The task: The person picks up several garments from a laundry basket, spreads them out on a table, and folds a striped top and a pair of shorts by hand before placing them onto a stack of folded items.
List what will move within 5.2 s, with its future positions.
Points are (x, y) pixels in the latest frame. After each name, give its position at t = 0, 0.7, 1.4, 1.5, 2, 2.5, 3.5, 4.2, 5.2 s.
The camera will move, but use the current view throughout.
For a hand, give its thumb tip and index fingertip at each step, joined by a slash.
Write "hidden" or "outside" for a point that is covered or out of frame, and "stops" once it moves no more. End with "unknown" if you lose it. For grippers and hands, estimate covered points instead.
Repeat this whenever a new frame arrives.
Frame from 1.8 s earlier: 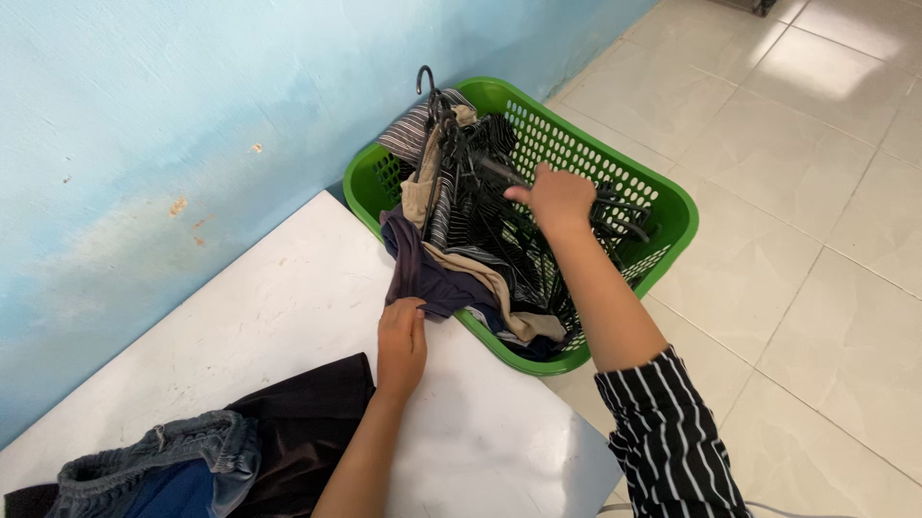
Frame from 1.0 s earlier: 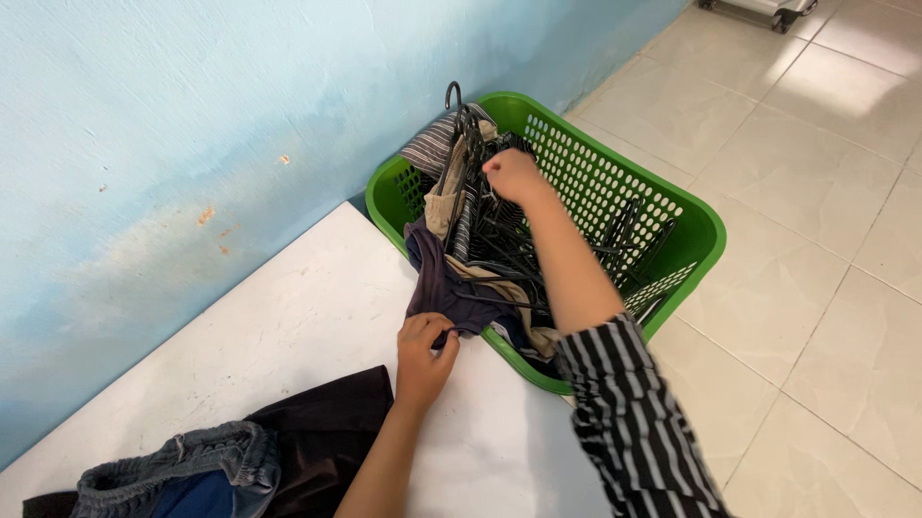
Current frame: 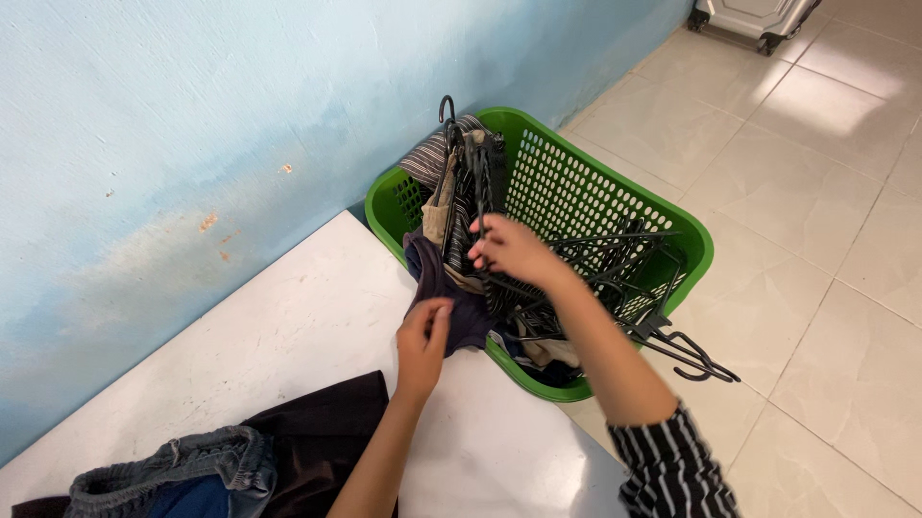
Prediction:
black pinstriped top: (478, 216) (479, 231) (462, 234) (452, 232) (480, 280) (471, 301) (464, 288) (364, 325) (416, 391)
black plastic hanger: (483, 187) (451, 195) (397, 173) (362, 175) (445, 282) (499, 222) (576, 235) (611, 267) (611, 267)
black plastic hanger: (641, 331) (633, 311) (638, 323) (638, 326) (638, 316) stops
dark purple garment: (449, 302) (469, 330) stops
left hand: (445, 310)/(450, 307) (447, 260)/(462, 262) (393, 260)/(406, 287) (365, 271)/(376, 300) (437, 371)/(430, 367) (435, 370)/(428, 371) (432, 344)/(410, 317) (256, 409)/(217, 369) (385, 471)/(388, 409)
right hand: (479, 244)/(472, 233) (502, 312)/(493, 266) (509, 279)/(505, 271) (508, 279)/(505, 269) (427, 333)/(432, 329) (498, 225)/(486, 243) (552, 261)/(555, 235) (455, 313)/(436, 274) (438, 258)/(442, 246)

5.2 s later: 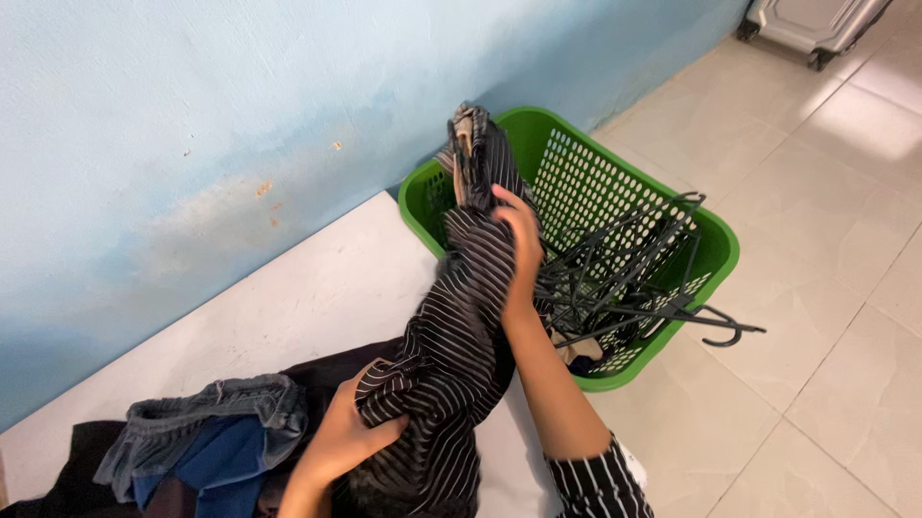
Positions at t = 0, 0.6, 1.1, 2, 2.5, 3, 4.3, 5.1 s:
black pinstriped top: (449, 338) (206, 501) outside outside outside (180, 517) (97, 359) (204, 502)
bunch of black, blue and denim clothes: (238, 443) (238, 443) (238, 443) (367, 257) (300, 314) stops
left hand: (398, 432)/(405, 377) (276, 499)/(239, 452) outside outside outside/(169, 500) outside outside outside
right hand: (469, 236)/(475, 223) (311, 493)/(285, 439) outside (386, 253)/(370, 238) (203, 512)/(178, 470) (312, 256)/(310, 258) (267, 110)/(237, 89) outside

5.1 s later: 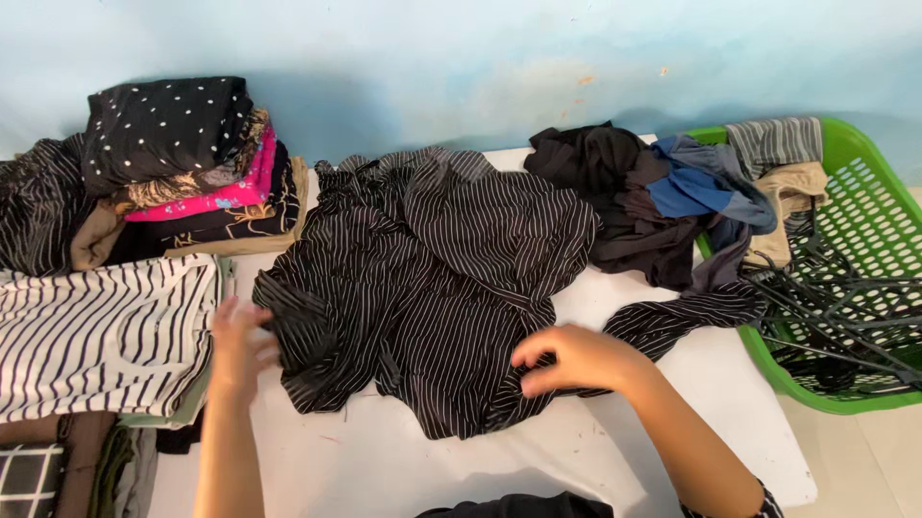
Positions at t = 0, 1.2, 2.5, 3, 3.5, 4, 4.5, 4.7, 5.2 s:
black pinstriped top: (432, 288) (418, 301) (396, 312) (375, 321) (445, 311) (434, 307) (446, 341) (451, 338) (474, 339)
left hand: (252, 313)/(234, 303) (382, 377)/(373, 356) (391, 396)/(401, 379) (362, 408)/(372, 420) (325, 456)/(327, 447) (378, 398)/(333, 355) (275, 350)/(279, 336) (275, 375)/(278, 353) (267, 404)/(274, 387)
right hand: (531, 405)/(515, 371) (557, 213)/(558, 200) (580, 352)/(587, 336) (453, 279)/(461, 237) (703, 276)/(716, 278) (515, 249)/(524, 241) (600, 377)/(601, 374) (528, 257)/(531, 253) (606, 190)/(611, 182)

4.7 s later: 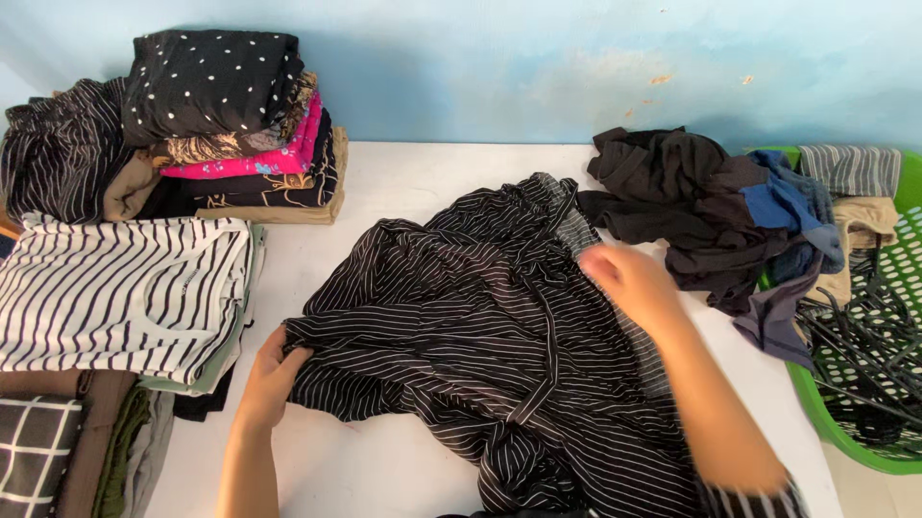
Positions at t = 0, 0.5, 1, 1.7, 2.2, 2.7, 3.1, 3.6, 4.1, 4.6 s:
black pinstriped top: (490, 338) (518, 344) (536, 366) (527, 386) (516, 375) (539, 369) (534, 363) (526, 373) (520, 384) (512, 374)
bunch of black, blue and denim clothes: (713, 209) (713, 209) (713, 209) (726, 212) (811, 244) (854, 244) (877, 259) (887, 267) stops
left hand: (306, 349)/(310, 327) (294, 378)/(304, 362) (407, 275)/(389, 283) (423, 332)/(412, 313) (346, 263)/(344, 254) (426, 279)/(415, 268) (395, 265)/(389, 266) (353, 263)/(350, 243) (595, 350)/(591, 323) (567, 362)/(563, 347)
right hand: (586, 266)/(587, 261) (678, 205)/(685, 197) (645, 252)/(664, 224) (686, 231)/(674, 212) outside (784, 257)/(787, 233) (822, 281)/(830, 276) (661, 292)/(668, 273) (603, 308)/(593, 304) (617, 327)/(626, 310)

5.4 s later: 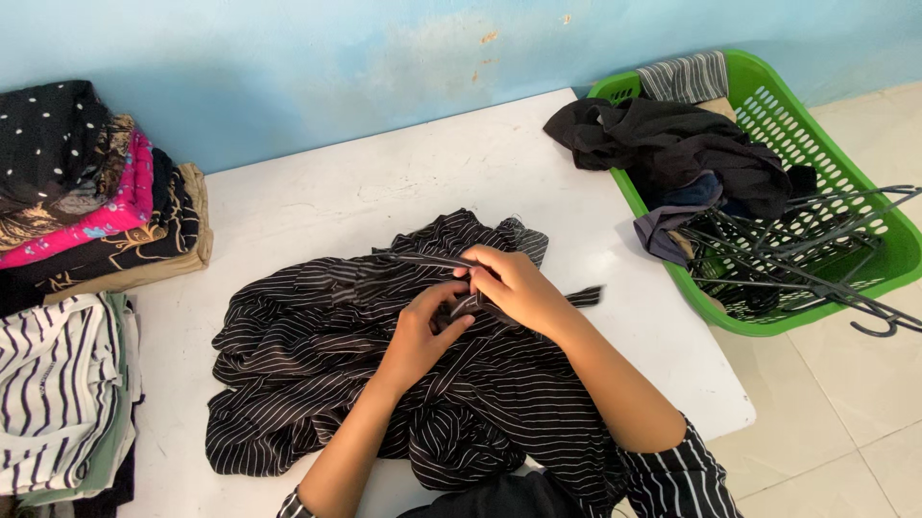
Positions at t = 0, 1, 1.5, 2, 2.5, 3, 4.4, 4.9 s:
black pinstriped top: (425, 353) (403, 359) (406, 361) (405, 360) (425, 352) (399, 232) (393, 320) (395, 323)
left hand: (465, 323)/(455, 288) (320, 293)/(354, 287) (400, 317)/(407, 308) (396, 310)/(399, 311) (286, 304)/(235, 281) (161, 198)/(150, 191) (193, 289)/(191, 276) (245, 303)/(261, 278)
right hand: (469, 280)/(462, 281) (411, 317)/(398, 310) (413, 279)/(410, 280) (419, 271)/(411, 263) (481, 244)/(473, 217) (601, 26)/outside (396, 201)/(389, 179) (438, 200)/(431, 181)

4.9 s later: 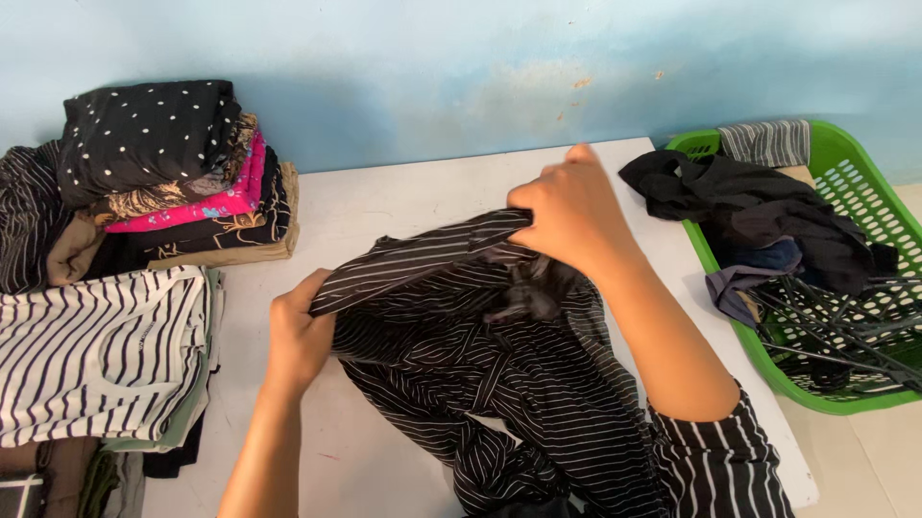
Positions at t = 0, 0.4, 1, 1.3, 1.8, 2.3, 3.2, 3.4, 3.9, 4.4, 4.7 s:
black pinstriped top: (468, 338) (480, 375) (470, 318) (463, 224) (469, 244) (481, 342) (469, 269) (468, 257) (464, 260) (457, 257) (457, 256)
left hand: (335, 299)/(352, 278) (334, 320)/(348, 304) (247, 285)/(268, 255) (117, 88)/(129, 61) (142, 169)/(163, 151) (249, 258)/(268, 250) (295, 193)/(298, 176) (336, 217)/(309, 190) (349, 269)/(332, 246) (332, 272)/(339, 260) (349, 277)/(347, 260)
right hand: (525, 228)/(520, 210) (499, 335)/(428, 288) (592, 147)/(576, 144) (654, 41)/(634, 10) (742, 132)/(724, 105) (690, 177)/(676, 164) (604, 148)/(601, 138) (533, 193)/(551, 155) (512, 235)/(516, 235) (462, 297)/(453, 280) (395, 307)/(375, 273)

